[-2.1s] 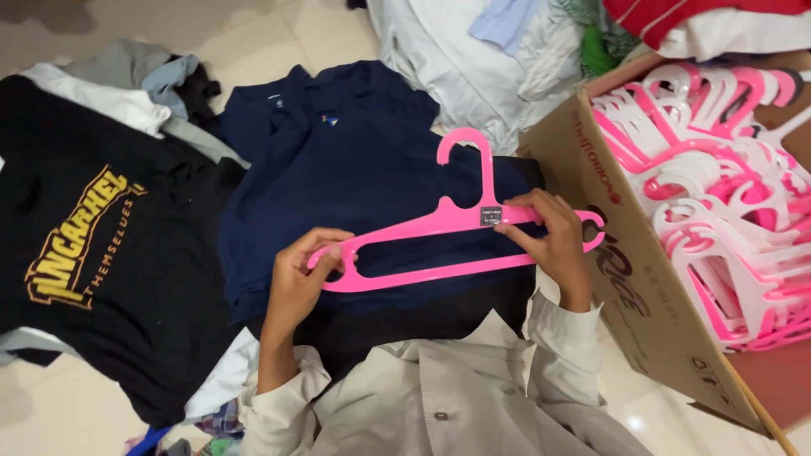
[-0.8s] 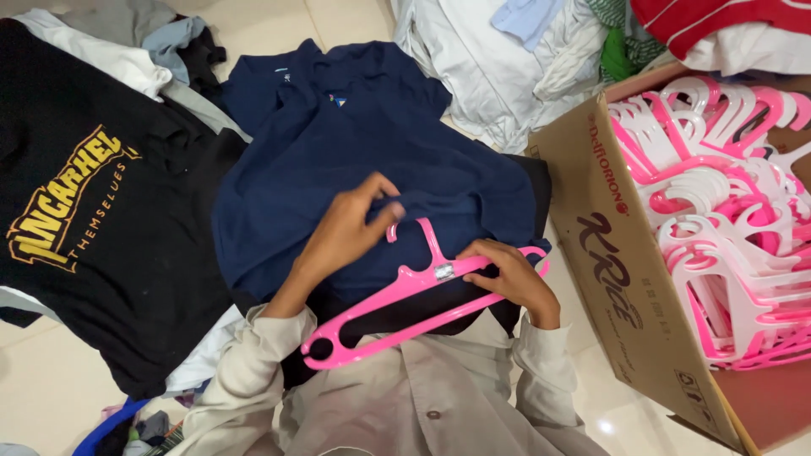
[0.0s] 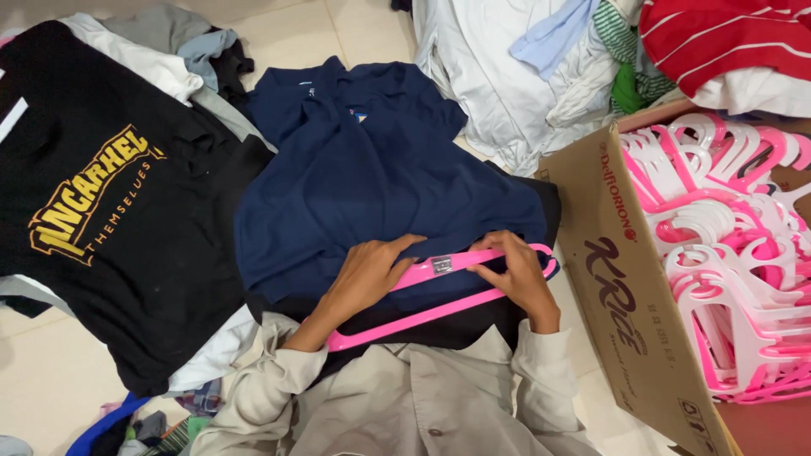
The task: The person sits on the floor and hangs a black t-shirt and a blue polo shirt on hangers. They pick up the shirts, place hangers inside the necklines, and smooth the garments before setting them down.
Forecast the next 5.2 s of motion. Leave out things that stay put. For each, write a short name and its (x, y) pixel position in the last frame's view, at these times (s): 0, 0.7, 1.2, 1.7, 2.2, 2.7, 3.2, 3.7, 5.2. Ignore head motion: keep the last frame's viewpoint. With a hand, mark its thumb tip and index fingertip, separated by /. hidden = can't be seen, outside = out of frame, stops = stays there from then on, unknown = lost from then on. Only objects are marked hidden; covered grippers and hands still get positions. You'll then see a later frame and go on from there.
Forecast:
pink plastic hanger: (433, 276) (433, 259) (418, 239) (416, 241) (417, 243) (422, 245) (462, 236) (464, 235) (472, 234)
navy blue polo shirt: (380, 184) (374, 188) (367, 184) (367, 188) (368, 186) (372, 191) (373, 195) (378, 196) (376, 205)
left hand: (406, 259)/(421, 239) (436, 290)/(440, 272) (425, 286)/(430, 261) (439, 250)/(450, 241) (412, 244)/(419, 224) (411, 256)/(417, 216) (431, 282)/(423, 252) (441, 240)/(448, 222) (282, 235)/(276, 242)
right hand: (471, 269)/(483, 247) (474, 239)/(483, 200) (462, 217)/(468, 202) (456, 208)/(458, 194) (454, 211)/(449, 182) (447, 225)/(442, 201) (446, 213)/(442, 195) (449, 217)/(448, 185) (453, 203)/(461, 177)

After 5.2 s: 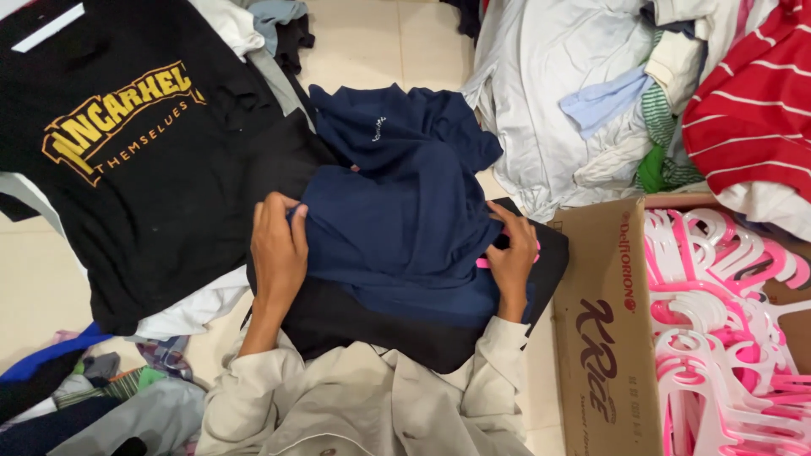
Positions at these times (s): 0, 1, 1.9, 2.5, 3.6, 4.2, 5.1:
pink plastic hanger: (482, 262) (489, 273) (490, 252) (481, 263) (529, 247) (487, 266) (486, 261)
left hand: (304, 207)/(296, 211) (306, 222)/(292, 225) (342, 273)/(312, 294) (456, 237)/(450, 229) (373, 211)/(381, 204) (299, 213)/(297, 214) (312, 262)/(297, 267)
right hand: (473, 227)/(488, 205) (481, 244)/(490, 227) (485, 224)/(493, 209) (471, 241)/(477, 222) (467, 231)/(470, 214) (471, 229)/(478, 212) (473, 227)/(477, 213)

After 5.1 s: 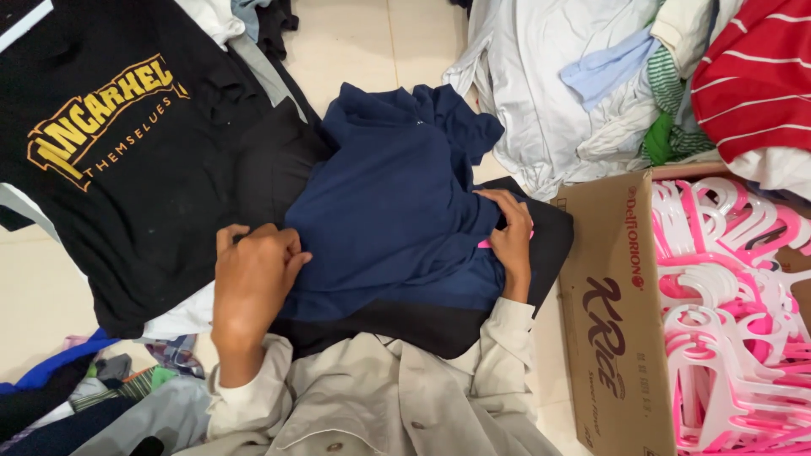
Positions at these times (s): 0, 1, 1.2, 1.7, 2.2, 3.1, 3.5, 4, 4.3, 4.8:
pink plastic hanger: (484, 243) (485, 248) (487, 248) (530, 226) (488, 243) (484, 231) stops
left hand: (306, 258)/(290, 265) (453, 204)/(454, 204) (459, 209)/(463, 210) (412, 219)/(429, 210) (299, 182)/(297, 179) (342, 224)/(309, 179) (450, 211)/(449, 175) (443, 223)/(455, 213) (447, 250)/(442, 236) (305, 196)/(294, 176)
right hand: (470, 210)/(473, 195) (468, 222)/(473, 200) (469, 219)/(474, 199) (472, 214)/(478, 198) (477, 212)/(486, 196) (476, 201)/(486, 186) (473, 203)/(488, 184) (474, 203)/(486, 192) (474, 199)/(487, 190) (476, 200)/(492, 186)

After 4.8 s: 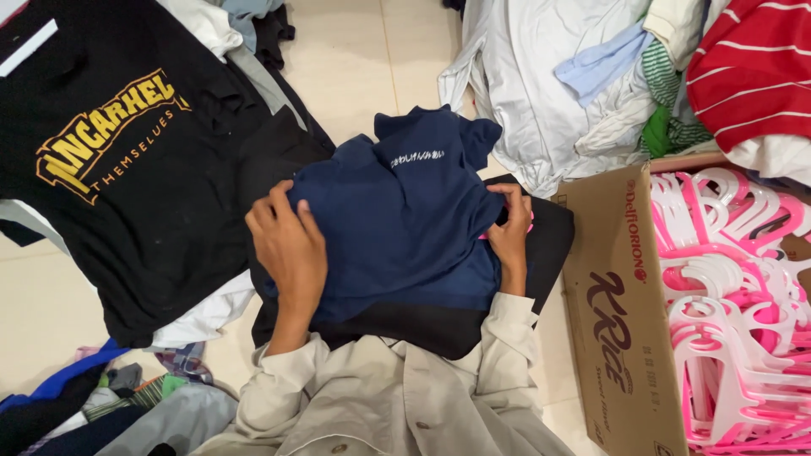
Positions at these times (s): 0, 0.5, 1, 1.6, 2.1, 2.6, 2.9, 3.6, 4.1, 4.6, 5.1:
pink plastic hanger: (484, 236) (484, 232) (483, 236) (487, 237) (484, 235) (484, 234) (482, 229) (486, 235) (486, 235) (447, 188) (436, 190)
left hand: (301, 205)/(290, 186) (260, 224)/(260, 225) (403, 207)/(400, 193) (458, 209)/(457, 206) (420, 218)/(412, 217) (288, 202)/(293, 197) (262, 234)/(267, 231) (443, 214)/(439, 205) (444, 196)/(441, 198) (450, 227)/(446, 228) (411, 239)/(409, 236)

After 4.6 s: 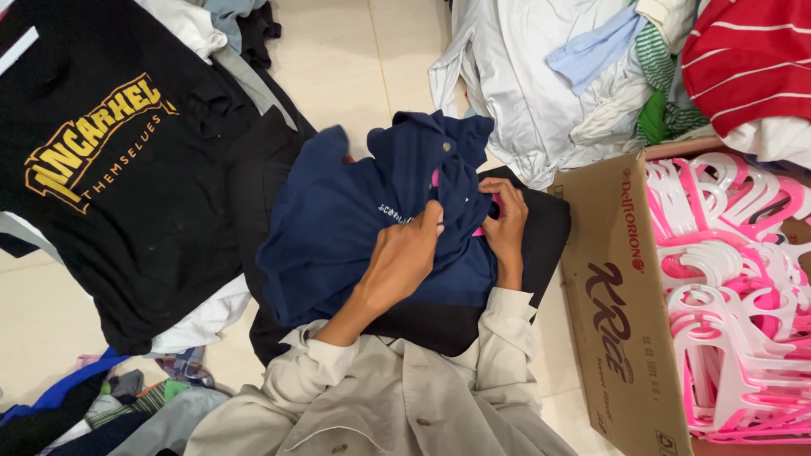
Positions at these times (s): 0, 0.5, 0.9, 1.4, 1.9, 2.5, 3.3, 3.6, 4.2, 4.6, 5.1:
pink plastic hanger: (437, 186) (426, 188) (440, 173) (443, 164) (432, 176) (433, 177) (441, 172) (394, 131) (380, 119) (415, 128) (459, 168)
navy blue polo shirt: (378, 222) (378, 225) (391, 228) (388, 221) (381, 222) (386, 223) (398, 229) (418, 217) (416, 214) (414, 224) (416, 233)
left hand: (440, 226)/(436, 227) (401, 240)/(399, 236) (280, 213)/(279, 190) (290, 256)/(289, 246) (432, 235)/(425, 211) (398, 213)/(395, 205) (390, 208)/(400, 189) (353, 185)/(362, 168) (342, 167)/(348, 146) (370, 185)/(376, 157) (395, 210)/(406, 198)
right hand: (465, 199)/(478, 193) (463, 197)/(478, 192) (469, 196)/(482, 187) (473, 194)/(483, 185) (467, 199)/(479, 186) (467, 198)/(483, 190) (529, 205)/(531, 193) (590, 218)/(599, 221) (591, 281)/(545, 233) (518, 239)/(501, 238) (509, 191)/(491, 204)

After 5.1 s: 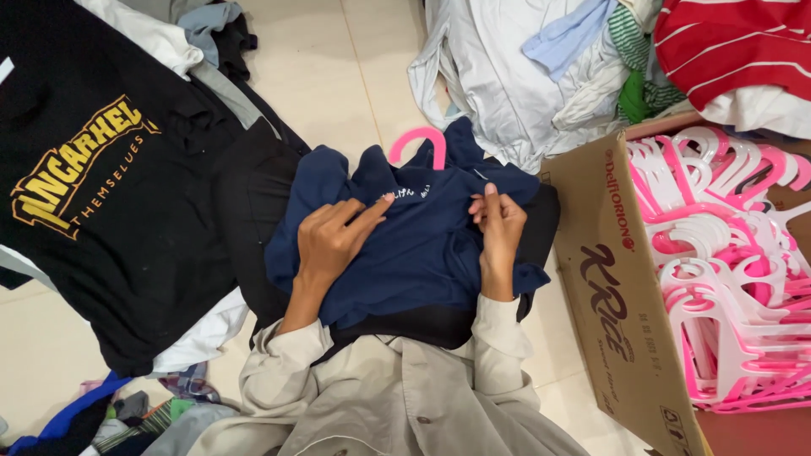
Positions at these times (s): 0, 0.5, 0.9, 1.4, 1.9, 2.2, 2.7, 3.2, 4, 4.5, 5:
pink plastic hanger: (438, 166) (416, 159) (402, 146) (410, 162) (409, 173) (393, 142) (429, 173) (416, 170) (425, 186) (443, 178) (460, 177)
navy blue polo shirt: (403, 234) (401, 228) (398, 226) (397, 232) (400, 237) (405, 224) (401, 237) (393, 235) (391, 237) (384, 232) (385, 229)
left hand: (379, 213)/(389, 200) (361, 194)/(370, 179) (352, 186)/(356, 165) (347, 191)/(355, 182) (342, 197)/(355, 188) (337, 177)/(338, 164) (358, 199)/(365, 184) (350, 197)/(357, 179) (349, 188)/(357, 191) (353, 233)/(349, 232) (261, 182)/(264, 188)
right hand: (492, 184)/(476, 198) (490, 209)/(474, 224) (463, 235)/(465, 263) (516, 206)/(498, 218) (549, 191)/(531, 206) (565, 202)/(548, 226) (497, 181)/(499, 155) (496, 212)/(482, 204) (449, 205)/(437, 190) (452, 191)/(457, 188) (458, 192)/(470, 188)

